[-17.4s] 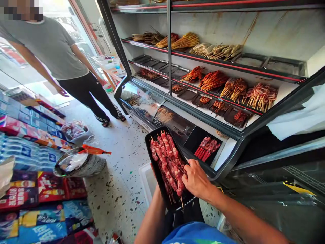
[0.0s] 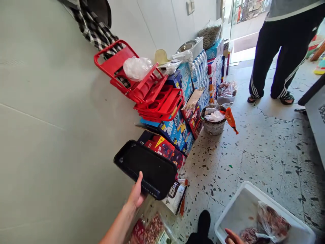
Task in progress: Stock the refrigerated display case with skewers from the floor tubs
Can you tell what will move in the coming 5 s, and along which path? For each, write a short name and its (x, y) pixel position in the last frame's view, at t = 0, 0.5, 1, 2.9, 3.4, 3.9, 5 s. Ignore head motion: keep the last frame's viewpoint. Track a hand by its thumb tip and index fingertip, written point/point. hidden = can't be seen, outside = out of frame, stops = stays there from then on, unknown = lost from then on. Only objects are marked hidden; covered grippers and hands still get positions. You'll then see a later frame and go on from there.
bunch of pale meat skewers with dark sticks: (273, 222) (273, 222) (273, 222) (286, 239) outside hidden hidden
clear plastic bag: (271, 219) (271, 219) (271, 219) (273, 228) outside outside outside

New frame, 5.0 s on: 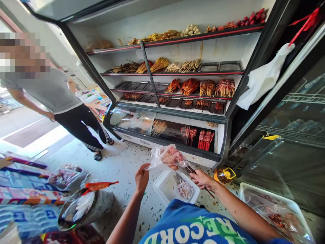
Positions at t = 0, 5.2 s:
right hand: (190, 173)/(193, 177) (188, 139)/(189, 142)

